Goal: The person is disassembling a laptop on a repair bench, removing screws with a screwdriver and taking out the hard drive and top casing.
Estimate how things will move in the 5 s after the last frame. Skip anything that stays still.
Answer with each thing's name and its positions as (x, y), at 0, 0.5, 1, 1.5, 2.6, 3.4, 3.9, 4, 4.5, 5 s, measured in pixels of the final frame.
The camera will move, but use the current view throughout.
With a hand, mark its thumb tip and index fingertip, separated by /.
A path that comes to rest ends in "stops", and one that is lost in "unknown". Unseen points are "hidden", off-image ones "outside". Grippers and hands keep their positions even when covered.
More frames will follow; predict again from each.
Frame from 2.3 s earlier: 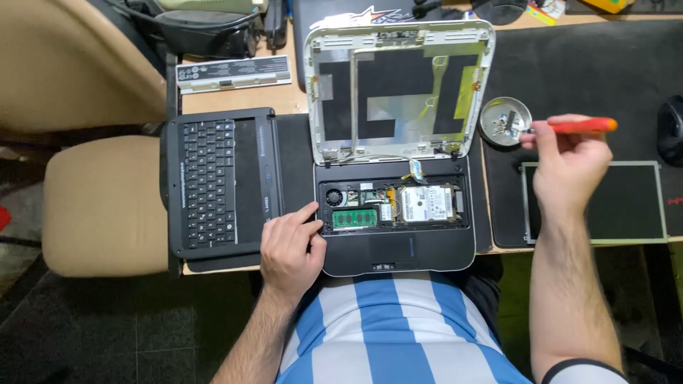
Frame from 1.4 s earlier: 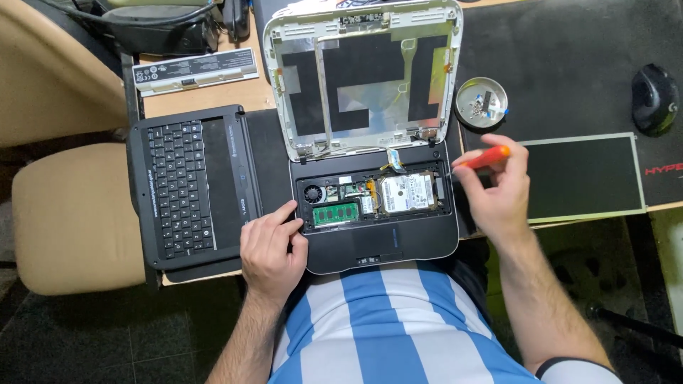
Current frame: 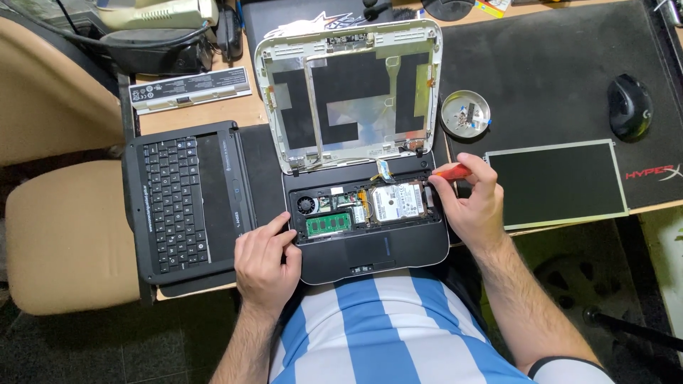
orange-red screwdriver: (449, 174) (447, 177) (445, 176) (446, 175) (454, 170) (461, 161) (452, 168) (450, 174) (446, 181) (474, 161)
right hand: (434, 175)/(462, 154) (443, 176)/(449, 158) (460, 167)/(448, 165) (464, 161)/(454, 166) (442, 173)/(448, 157) (465, 158)/(463, 126) (449, 170)/(442, 143) (449, 177)/(440, 155) (454, 180)/(450, 167) (509, 151)/(472, 152)

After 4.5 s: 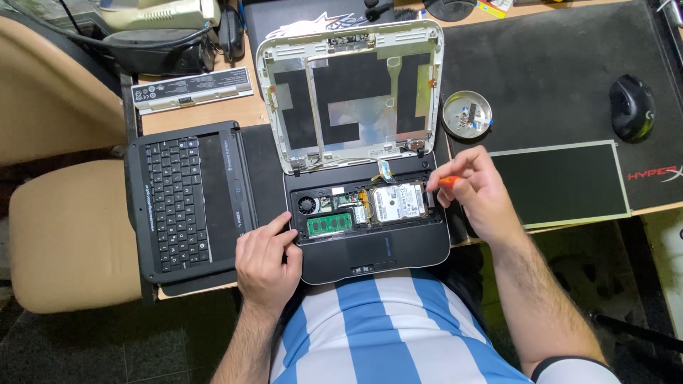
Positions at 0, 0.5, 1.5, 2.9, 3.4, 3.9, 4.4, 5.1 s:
orange-red screwdriver: (448, 181) (476, 161) (515, 114) (452, 208) (450, 207) (455, 199) (458, 207) (455, 205)
right hand: (456, 180)/(452, 167) (512, 151)/(474, 152) (485, 109)/(493, 110) (440, 213)/(458, 197) (468, 206)/(458, 203) (476, 190)/(451, 189) (461, 208)/(458, 192) (469, 197)/(447, 189)

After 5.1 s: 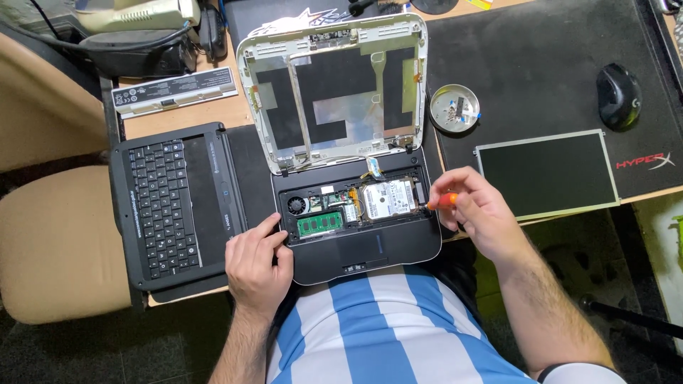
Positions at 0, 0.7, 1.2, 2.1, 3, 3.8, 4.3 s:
orange-red screwdriver: (445, 201) (441, 192) (455, 191) (485, 154) (439, 166) (382, 199) (370, 212)
left hand: (274, 240)/(286, 237) (274, 239)/(286, 236) (275, 240)/(286, 236) (275, 239)/(287, 236) (277, 237)/(288, 234) (277, 239)/(288, 234) (330, 240)/(339, 225)
right hand: (458, 193)/(437, 185) (447, 192)/(428, 180) (440, 194)/(442, 172) (481, 150)/(488, 139) (410, 171)/(417, 165) (371, 212)/(381, 176) (371, 217)/(364, 199)

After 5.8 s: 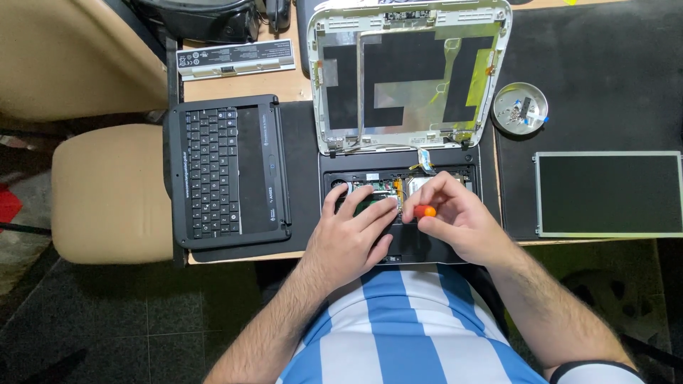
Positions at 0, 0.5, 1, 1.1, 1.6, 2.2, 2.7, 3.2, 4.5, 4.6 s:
orange-red screwdriver: (422, 211) (417, 208) (416, 201) (419, 204) (418, 199) (421, 195) (422, 198) (422, 201) (425, 194) (426, 196)
right hand: (417, 216)/(415, 202) (423, 204)/(410, 202) (422, 198)/(395, 195) (416, 209)/(403, 185) (409, 206)/(407, 189) (422, 198)/(408, 184) (423, 202)/(408, 188) (430, 207)/(407, 184) (433, 197)/(413, 182) (432, 198)/(413, 182)

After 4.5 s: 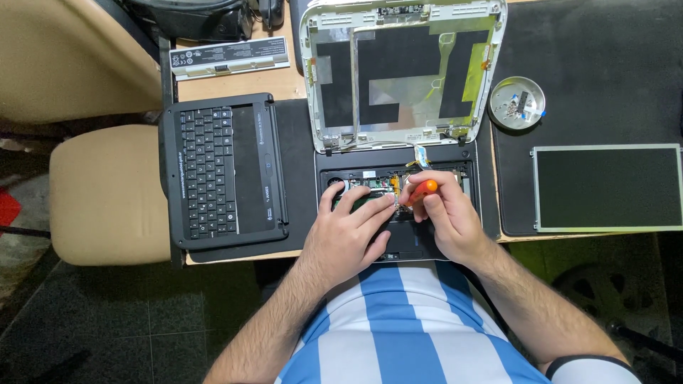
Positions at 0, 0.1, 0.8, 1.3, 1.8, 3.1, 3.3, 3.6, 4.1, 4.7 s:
orange-red screwdriver: (422, 191) (423, 193) (423, 193) (420, 205) (423, 200) (539, 141) (582, 97) (588, 83) (508, 159) (489, 169)
right hand: (430, 194)/(410, 179) (429, 195)/(410, 179) (428, 196)/(411, 182) (435, 207)/(407, 186) (425, 209)/(411, 182) (514, 137)/(540, 121) (546, 101)/(551, 95) (561, 89)/(568, 82) (494, 167)/(500, 152) (413, 209)/(408, 203)

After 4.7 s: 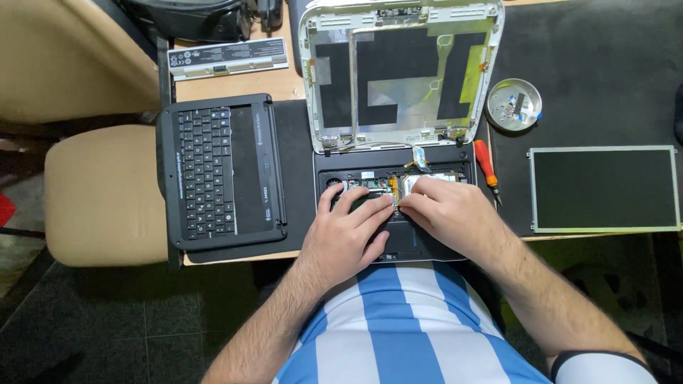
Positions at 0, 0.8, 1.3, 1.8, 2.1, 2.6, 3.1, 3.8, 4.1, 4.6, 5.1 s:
left hand: (385, 232)/(389, 211) (385, 231)/(388, 211) (383, 229)/(388, 211) (382, 228)/(387, 210) (382, 229)/(387, 210) (382, 230)/(387, 212) (382, 230)/(387, 210) (383, 228)/(386, 210) (383, 230)/(386, 211) (371, 226)/(373, 222) (358, 221)/(358, 224)
right hand: (411, 209)/(406, 203) (401, 207)/(398, 196) (407, 206)/(401, 199) (408, 204)/(399, 195) (402, 207)/(400, 197) (401, 207)/(401, 198) (401, 206)/(401, 201) (420, 211)/(418, 206) (411, 217)/(409, 211) (402, 212)/(395, 199) (397, 212)/(396, 203)

